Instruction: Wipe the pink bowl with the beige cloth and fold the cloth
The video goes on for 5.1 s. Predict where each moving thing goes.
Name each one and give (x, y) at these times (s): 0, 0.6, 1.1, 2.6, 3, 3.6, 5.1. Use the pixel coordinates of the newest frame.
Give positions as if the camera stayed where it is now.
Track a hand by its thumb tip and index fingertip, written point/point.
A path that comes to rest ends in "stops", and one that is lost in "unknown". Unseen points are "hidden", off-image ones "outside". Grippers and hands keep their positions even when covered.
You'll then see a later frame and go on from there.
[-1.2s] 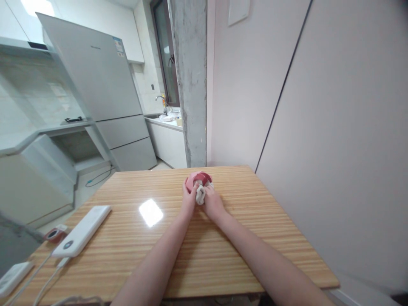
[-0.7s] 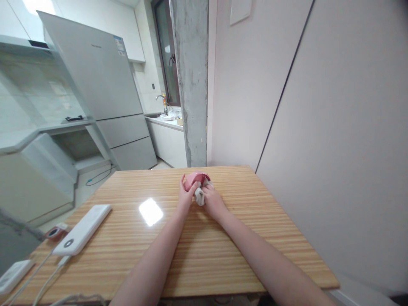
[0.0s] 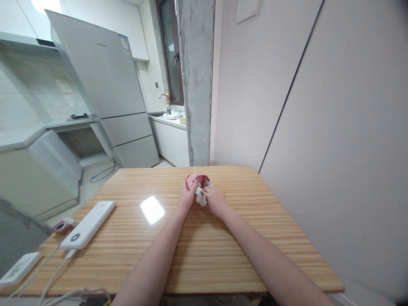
beige cloth: (201, 196) (202, 195) (203, 194) (204, 193) (203, 194) (201, 196) (209, 178)
right hand: (201, 198)/(198, 196) (201, 195)/(198, 195) (202, 194)/(200, 194) (202, 195)/(199, 195) (202, 195)/(199, 194) (202, 196)/(199, 196) (216, 189)/(210, 173)

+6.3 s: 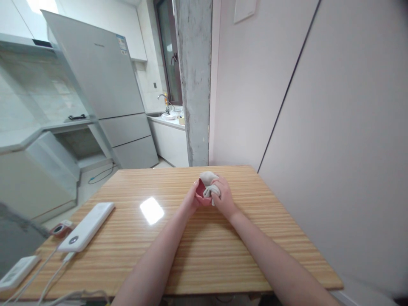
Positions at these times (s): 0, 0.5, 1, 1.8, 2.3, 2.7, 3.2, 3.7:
pink bowl: (203, 193) (203, 193) (196, 185) (196, 187) (197, 185) (202, 192) (202, 192) (200, 188)
left hand: (199, 180)/(207, 178) (198, 180)/(206, 181) (192, 178)/(198, 175) (194, 180)/(198, 175) (194, 180)/(198, 175) (200, 183)/(202, 177) (200, 184)/(201, 177) (199, 183)/(199, 174)
right hand: (212, 192)/(207, 190) (211, 193)/(207, 189) (207, 195)/(200, 185) (206, 195)/(198, 186) (207, 194)/(199, 185) (211, 192)/(204, 187) (212, 190)/(206, 186) (210, 190)/(203, 184)

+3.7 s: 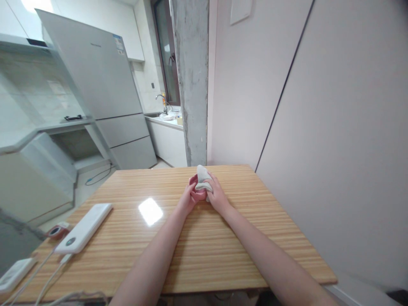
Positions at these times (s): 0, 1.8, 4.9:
beige cloth: (203, 179) (204, 181) (216, 180)
right hand: (208, 190)/(201, 184) (208, 188)/(203, 183) (212, 179)/(207, 180)

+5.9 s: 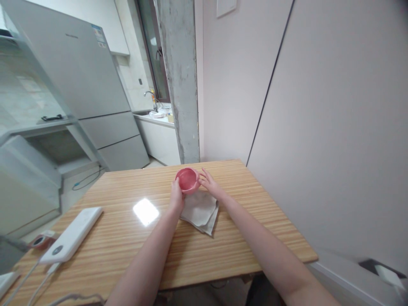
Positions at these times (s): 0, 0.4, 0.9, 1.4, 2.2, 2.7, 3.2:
pink bowl: (187, 180) (222, 170) (234, 171) stops
left hand: (179, 176)/(181, 174) (205, 189)/(204, 183) (210, 204)/(213, 201) (207, 201)/(208, 202) (199, 185)/(196, 173) (199, 188)/(194, 172) (190, 195)/(187, 194)
right hand: (197, 184)/(197, 172) (224, 170)/(229, 164) (239, 171)/(242, 169) (244, 171)/(245, 170) (208, 179)/(207, 169) (209, 181)/(207, 175) (199, 192)/(201, 184)

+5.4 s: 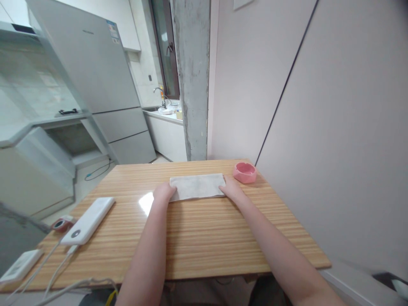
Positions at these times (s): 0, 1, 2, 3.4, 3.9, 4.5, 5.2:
beige cloth: (198, 186) (199, 184) (200, 183) (206, 193) (259, 210) (267, 208) (267, 208)
left hand: (175, 187)/(172, 190) (176, 179)/(175, 182) (176, 180)/(169, 182) (190, 175)/(192, 181) (198, 182)/(198, 186) (204, 189)/(207, 188) (203, 190)/(208, 188)
right hand: (220, 187)/(220, 178) (224, 186)/(222, 181) (209, 186)/(212, 178) (204, 195)/(210, 196) (241, 194)/(245, 191) (197, 182)/(192, 184) (196, 181)/(192, 186)

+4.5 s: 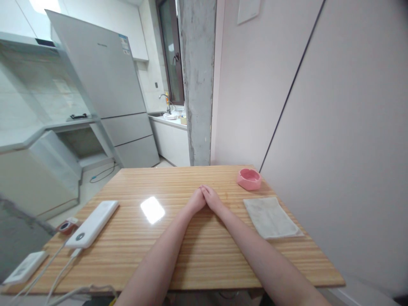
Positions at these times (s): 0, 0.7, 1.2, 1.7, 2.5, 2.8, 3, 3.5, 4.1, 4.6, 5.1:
pink bowl: (249, 178) (249, 178) (249, 178) (247, 176) (161, 171) (143, 180) stops
beige cloth: (270, 217) (270, 217) (270, 217) (270, 217) (270, 217) (270, 214) (272, 216) (182, 223) (117, 227) (121, 226) (121, 226)
left hand: (207, 194)/(211, 194) (206, 195)/(212, 193) (209, 196)/(208, 200) (209, 194)/(208, 198) (164, 182)/(161, 180) (149, 188)/(146, 184) (149, 189)/(147, 185) (179, 206)/(171, 188) (148, 219)/(144, 209) (205, 188)/(206, 192) (207, 193)/(208, 192)
right hand: (201, 187)/(195, 190) (200, 187)/(195, 191) (207, 179)/(203, 180) (238, 182)/(240, 179) (226, 185)/(227, 178) (254, 221)/(258, 219) (255, 220)/(254, 222) (182, 208)/(183, 213) (207, 194)/(206, 196) (209, 185)/(204, 186) (204, 189)/(202, 192)

